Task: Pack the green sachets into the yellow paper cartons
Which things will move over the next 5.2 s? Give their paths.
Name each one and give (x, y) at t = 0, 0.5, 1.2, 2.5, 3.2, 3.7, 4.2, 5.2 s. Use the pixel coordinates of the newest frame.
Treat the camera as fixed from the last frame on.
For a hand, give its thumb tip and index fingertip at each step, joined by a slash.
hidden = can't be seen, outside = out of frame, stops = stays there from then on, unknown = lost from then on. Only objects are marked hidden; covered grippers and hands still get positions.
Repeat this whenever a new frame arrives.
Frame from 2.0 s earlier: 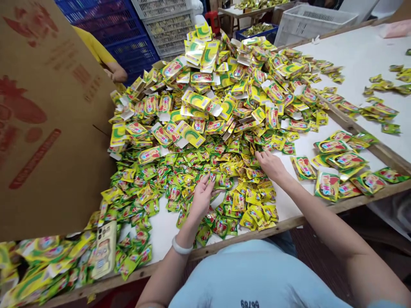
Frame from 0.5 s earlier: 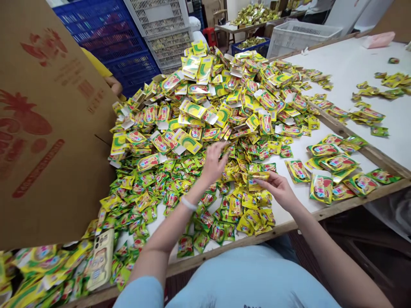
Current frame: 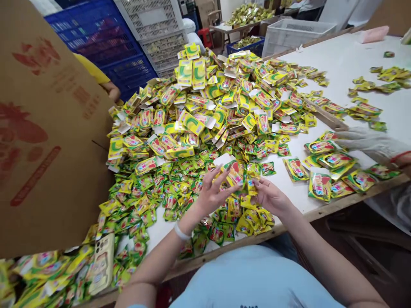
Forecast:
yellow paper carton: (232, 172) (225, 187) (237, 206) (312, 161) (326, 164) stops
bunch of green and yellow sachets: (253, 182) (264, 176) (241, 201) hidden hidden hidden hidden hidden
bunch of green and yellow sachets: hidden hidden hidden hidden (241, 197) (246, 191) (252, 213) (244, 203)
left hand: (228, 190)/(231, 184) (243, 198)/(238, 191) (249, 219)/(249, 191) (230, 203)/(227, 198) (220, 197)/(218, 189) (216, 196)/(216, 187) (233, 205)/(233, 201) (218, 201)/(206, 182)
right hand: (256, 184)/(251, 182) (257, 183)/(257, 178) (250, 209)/(240, 210) (312, 166)/(314, 170) (249, 187)/(253, 189) (247, 187)/(250, 179) (253, 207)/(256, 206) (242, 205)/(239, 204)

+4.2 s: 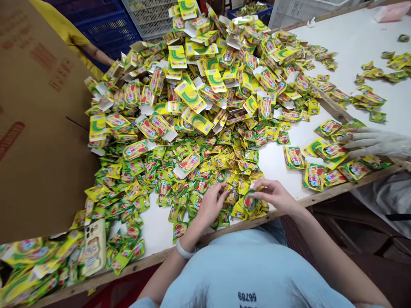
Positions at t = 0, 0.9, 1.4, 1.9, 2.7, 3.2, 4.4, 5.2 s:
yellow paper carton: (188, 165) (186, 165) (214, 184) (221, 192) (235, 207) (245, 200) (306, 126) (306, 126)
bunch of green and yellow sachets: (249, 200) (240, 189) (244, 185) (252, 180) hidden hidden hidden hidden
bunch of green and yellow sachets: hidden hidden hidden hidden hidden hidden (225, 188) (254, 174)
left hand: (228, 191)/(229, 187) (213, 187)/(202, 168) (199, 190)/(207, 175) unknown
right hand: (250, 194)/(252, 192) (239, 192)/(235, 191) (236, 194)/(235, 189) (243, 186)/(244, 178) (248, 206)/(244, 214) (250, 209)/(246, 211) (229, 180)/(232, 186) (257, 174)/(257, 171)

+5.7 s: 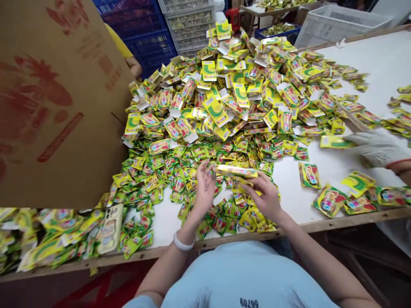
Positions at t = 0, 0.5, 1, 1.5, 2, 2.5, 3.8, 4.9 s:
yellow paper carton: (236, 172) (237, 192) (245, 209) (289, 196) (305, 189) (305, 189) hidden hidden
yellow paper carton: hidden hidden hidden hidden hidden hidden (238, 165) (262, 212)
bunch of green and yellow sachets: (247, 183) (256, 181) (252, 201) hidden hidden hidden hidden hidden
bunch of green and yellow sachets: hidden hidden hidden hidden (267, 170) (257, 200) (281, 167) hidden
left hand: (217, 175)/(220, 169) (253, 206)/(247, 201) (255, 231)/(255, 214) (262, 208)/(257, 188) (228, 186)/(231, 178) (233, 192)/(235, 195) (243, 172)/(242, 169) (271, 234)/(265, 199)
right hand: (244, 187)/(243, 186) (263, 187)/(264, 183) (258, 208)/(252, 207) (302, 195)/(299, 197) (268, 168)/(265, 165) (254, 201)/(254, 205) (278, 173)/(276, 171) (270, 215)/(266, 221)

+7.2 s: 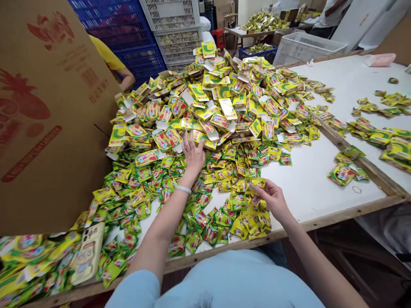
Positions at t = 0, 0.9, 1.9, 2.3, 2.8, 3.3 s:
yellow paper carton: (203, 139) (216, 191) (237, 216) (248, 223) (326, 191) (326, 191)
bunch of green and yellow sachets: (257, 185) (253, 200) hidden hidden hidden hidden
left hand: (205, 149)/(206, 141) (225, 189)/(227, 187) unknown
right hand: (254, 188)/(253, 186) (250, 206)/(246, 200) (248, 219)/(247, 228) (257, 232)/(254, 239) (254, 203)/(253, 192) (242, 203)/(249, 196)

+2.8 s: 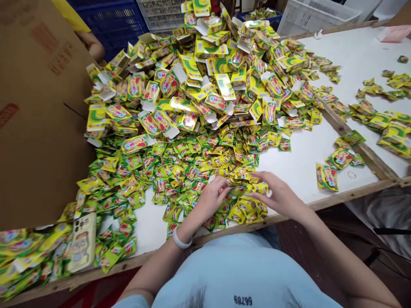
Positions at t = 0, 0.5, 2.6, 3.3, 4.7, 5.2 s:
yellow paper carton: hidden hidden (224, 171) (236, 187) (334, 174) (334, 174)
bunch of green and yellow sachets: (243, 179) (238, 185) (234, 181) hidden hidden hidden
left hand: (231, 188)/(230, 191) (231, 182)/(225, 189) (228, 175)/(234, 176) (250, 206)/(243, 193) (256, 187)/(258, 168) (248, 189)/(257, 176)
right hand: (251, 191)/(250, 179) (240, 191)/(247, 184) (241, 191)/(234, 188) (243, 180)/(235, 182) (333, 149)/(339, 146) unknown

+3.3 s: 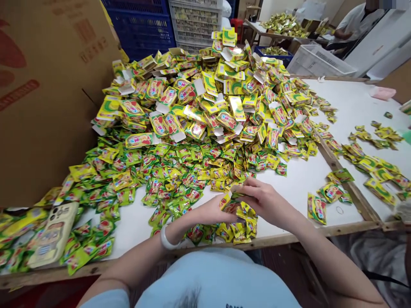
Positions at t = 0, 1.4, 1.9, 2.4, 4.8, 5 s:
yellow paper carton: (231, 202) (327, 207) stops
left hand: (244, 224)/(239, 210) (251, 206)/(255, 187) (241, 206)/(253, 194) (259, 167)/(256, 149) (195, 218)/(210, 216) (207, 213)/(218, 208)
right hand: (242, 197)/(233, 197) (328, 183)/(333, 180) unknown

